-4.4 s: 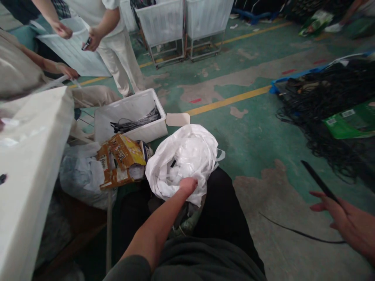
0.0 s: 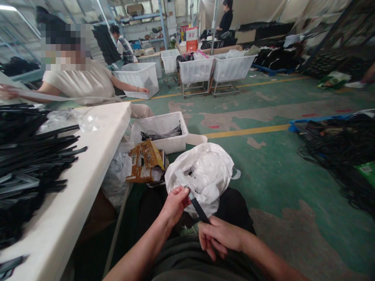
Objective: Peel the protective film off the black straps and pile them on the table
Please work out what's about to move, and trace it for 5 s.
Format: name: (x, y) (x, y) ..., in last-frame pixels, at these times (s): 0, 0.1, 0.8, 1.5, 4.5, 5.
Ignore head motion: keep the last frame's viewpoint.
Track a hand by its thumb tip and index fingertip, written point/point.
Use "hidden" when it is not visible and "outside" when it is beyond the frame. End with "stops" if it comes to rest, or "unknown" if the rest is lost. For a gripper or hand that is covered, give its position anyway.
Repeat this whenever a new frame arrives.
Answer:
black strap: (199, 210) (198, 209) (154, 220) (168, 221) hidden hidden
clear plastic film sleeve: (183, 183) (185, 187) (120, 210) (146, 209) hidden hidden
left hand: (189, 189)/(188, 195) (190, 195)/(188, 202) (141, 218)/(142, 216) (161, 215)/(162, 217) unknown
right hand: (196, 225)/(203, 248) (193, 219)/(198, 242) (170, 224)/(177, 234) (174, 221)/(181, 228) (210, 168)/(217, 173) (211, 167)/(215, 170)

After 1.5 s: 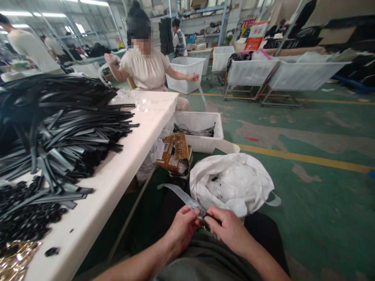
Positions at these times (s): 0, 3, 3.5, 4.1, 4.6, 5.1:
clear plastic film sleeve: hidden hidden hidden (247, 188) (228, 183) (224, 187)
right hand: (209, 220)/(215, 229) (249, 183)/(257, 191) (253, 182)/(256, 187) (255, 181)/(257, 184) (239, 170)/(239, 174) (222, 179)/(220, 184)

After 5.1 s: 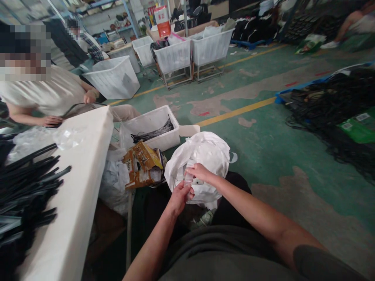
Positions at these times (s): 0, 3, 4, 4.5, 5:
clear plastic film sleeve: (189, 178) (152, 184) (171, 196) (149, 191) (150, 195)
black strap: hidden (262, 226) (188, 204) (181, 205) (182, 204)
left hand: (191, 184)/(191, 185) (162, 188)/(164, 195) (170, 195)/(172, 197) (162, 199)/(165, 200) (160, 199)/(163, 199)
right hand: (185, 170)/(186, 176) (228, 210)/(218, 187) (192, 208)/(184, 186) (192, 206)/(182, 186) (194, 203)/(184, 185)

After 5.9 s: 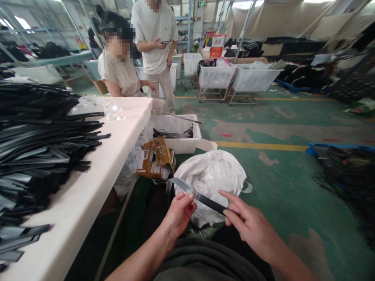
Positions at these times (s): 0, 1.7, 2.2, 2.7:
left hand: (194, 193)/(192, 194) (165, 151)/(167, 149) (173, 194)/(174, 191) (166, 189)/(166, 186)
right hand: (225, 208)/(216, 193) (216, 153)/(215, 153) (203, 184)/(204, 184) (200, 185)/(203, 186)

